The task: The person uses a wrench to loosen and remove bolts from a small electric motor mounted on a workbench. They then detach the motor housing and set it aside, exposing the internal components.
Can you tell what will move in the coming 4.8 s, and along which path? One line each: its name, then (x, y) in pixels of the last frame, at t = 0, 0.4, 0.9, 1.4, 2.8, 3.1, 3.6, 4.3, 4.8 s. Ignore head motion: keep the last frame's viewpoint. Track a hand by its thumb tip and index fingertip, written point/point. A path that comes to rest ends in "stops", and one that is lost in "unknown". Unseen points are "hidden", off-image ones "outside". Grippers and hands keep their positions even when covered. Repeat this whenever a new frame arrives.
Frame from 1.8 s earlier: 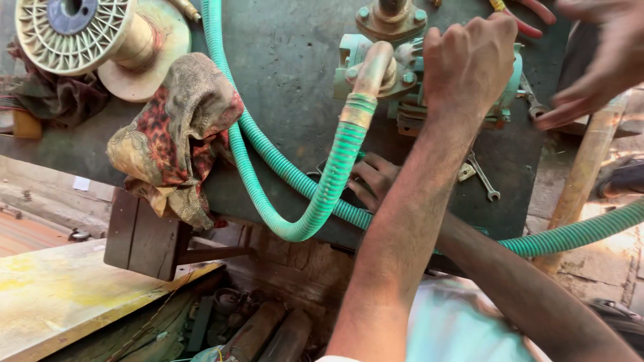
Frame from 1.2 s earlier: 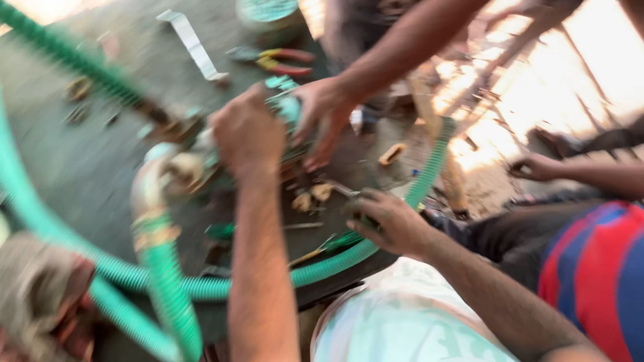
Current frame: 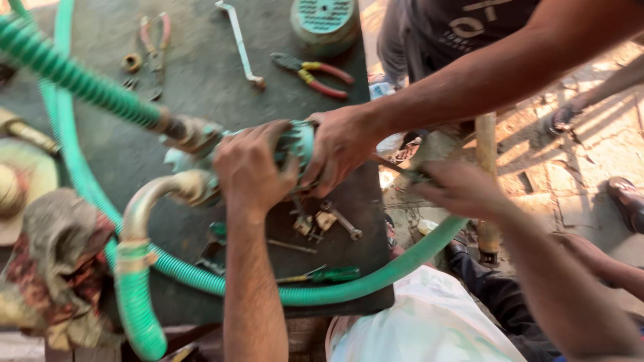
large open-end steel wrench: (396, 168) (431, 167) (324, 118) (306, 94) (355, 132) (345, 132) (348, 134) (348, 113) (386, 146)
left hand: (293, 152)/(286, 124) (274, 127)/(267, 104) (269, 121)/(267, 116) (270, 120)/(266, 117) (265, 120)/(265, 117) (267, 122)/(266, 121) (264, 122)/(264, 119) (263, 121)/(263, 119) (277, 117)/(279, 103)
right hand: (414, 188)/(420, 183) (490, 194)/(490, 182) (360, 148)/(361, 135) (366, 129)/(391, 170) (401, 170)/(398, 161) (403, 172)/(396, 160) (388, 168)/(373, 149) (396, 164)/(388, 145) (427, 169)/(422, 152)

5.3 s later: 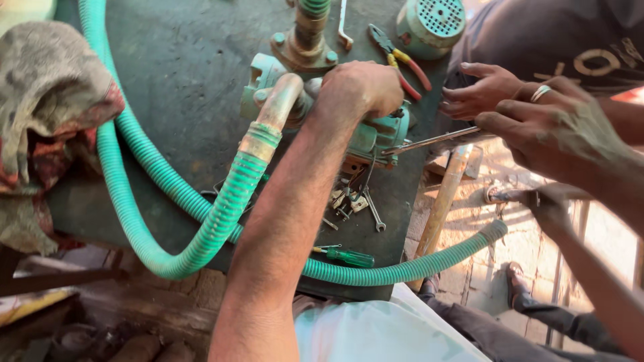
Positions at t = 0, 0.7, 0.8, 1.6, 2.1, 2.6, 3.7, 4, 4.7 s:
large open-end steel wrench: (441, 138) (432, 135) (428, 134) (433, 135) (434, 128) (427, 140) (462, 117) (421, 149) (406, 160)
flat dark metal bar: hidden hidden hidden hidden hidden hidden (408, 107) (408, 107) (422, 94)
left hand: (380, 101)/(383, 96) (377, 101)/(386, 93) (379, 101)/(389, 93) (378, 100)/(388, 92) (382, 93)/(391, 84) (379, 101)/(394, 93) (386, 177)/(395, 98) (389, 174)/(394, 101) (378, 152)/(392, 94)
right hand: (515, 138)/(491, 123) (511, 124)/(456, 107) (485, 115)/(451, 105) (499, 115)/(452, 105) (502, 110)/(454, 95) (480, 118)/(450, 106) (476, 144)/(476, 146) (408, 153)/(407, 143) (427, 111)/(420, 112)

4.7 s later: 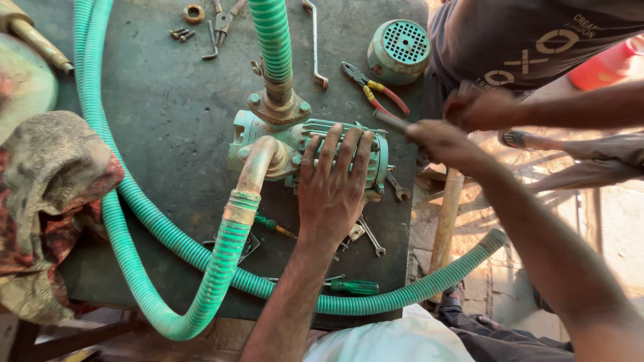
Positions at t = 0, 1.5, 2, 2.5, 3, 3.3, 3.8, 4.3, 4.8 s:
flat dark metal bar: (396, 124) (390, 66) (396, 40) (402, 121) (402, 86) (393, 121) (388, 55) (387, 119) (402, 124)
left hand: (366, 182)/(367, 130) (361, 167)/(367, 136) stops
right hand: (408, 133)/(403, 134) (416, 71)/(420, 66) (429, 68)/(439, 74) (415, 126)/(427, 123) (425, 90)/(438, 101) (415, 120)/(421, 121) (422, 72)/(429, 79) (404, 114)/(424, 115) (428, 122)/(441, 125)

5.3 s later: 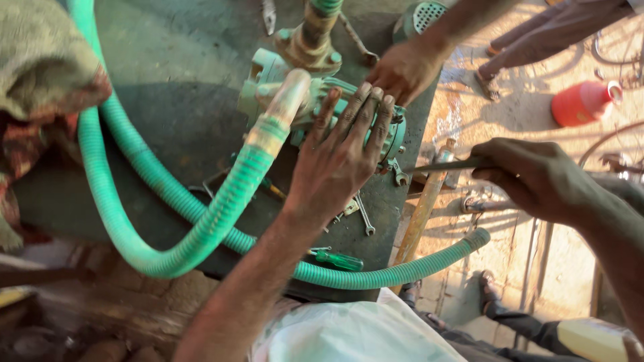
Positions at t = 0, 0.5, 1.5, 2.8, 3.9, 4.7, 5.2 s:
flat dark metal bar: (451, 166) (427, 135) (403, 144) (403, 147) (409, 138) (442, 96) (434, 106)
left hand: (364, 139)/(383, 101) (337, 122)/(352, 85) (340, 118)/(355, 81) (329, 115)/(356, 84) (322, 119)/(349, 82) (358, 150)/(375, 105) (367, 144)/(382, 116)
right hand: (481, 176)/(476, 160) (452, 133)/(432, 118) (454, 128)/(429, 122) (452, 127)/(422, 125) (439, 131)/(432, 121) (454, 110)/(470, 107) (448, 121)/(460, 115)

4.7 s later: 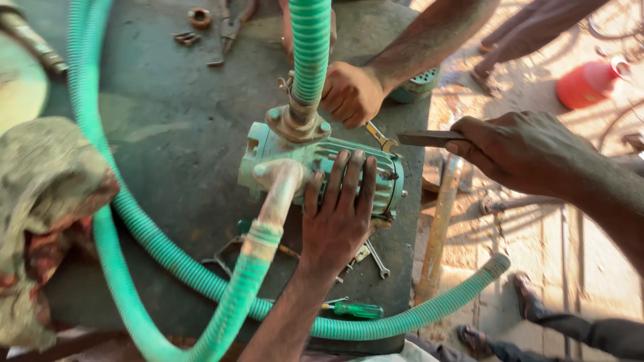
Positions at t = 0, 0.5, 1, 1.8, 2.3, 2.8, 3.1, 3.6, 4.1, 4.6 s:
flat dark metal bar: (435, 139) (428, 147) (415, 140) (412, 153) (418, 96) (416, 99) (420, 98) (421, 115) (435, 222) (397, 205)
left hand: (361, 201)/(369, 161) (368, 198)/(378, 171) (366, 198)/(377, 174) (376, 207)/(381, 183) (377, 199)/(382, 180) (378, 197)/(383, 180) (375, 198)/(380, 179) (371, 200)/(380, 173) (353, 199)/(374, 168) (351, 173)/(365, 140)
right hand: (449, 153)/(464, 144) (445, 161)/(456, 152) (432, 153)/(436, 138) (425, 159)/(427, 155) (450, 117)/(455, 116) (442, 119)/(443, 119) (456, 120)/(465, 125) (459, 132)/(462, 136) (477, 227)/(461, 205) (429, 188)/(407, 191)

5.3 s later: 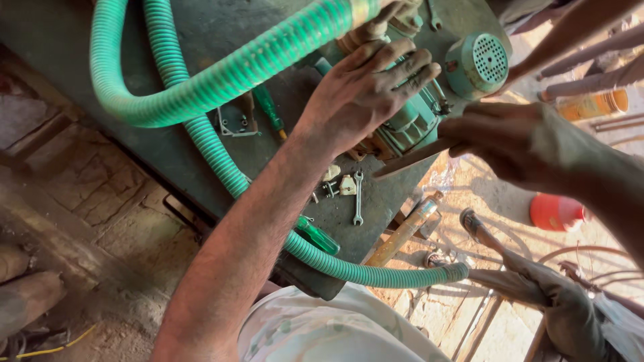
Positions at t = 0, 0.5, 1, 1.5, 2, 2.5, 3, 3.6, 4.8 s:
flat dark metal bar: (415, 157) (417, 158) (418, 161) (521, 118) (495, 110) (456, 97) (473, 94) (491, 90) (458, 154)
left hand: (390, 93)/(434, 64) (382, 90)/(431, 63) (379, 91)/(430, 67) (377, 108)/(432, 60) (392, 164)/(432, 95) (399, 153)/(429, 101) (398, 128)/(426, 107) (407, 153)/(422, 110) (381, 119)/(434, 87)
right hand: (452, 146)/(433, 140) (464, 145)/(432, 142) (479, 153)/(430, 144) (558, 127)/(538, 128) (518, 123)/(519, 127) (468, 96)/(466, 100) (491, 93)/(480, 85) (518, 103)/(517, 116) (498, 166)/(488, 149)

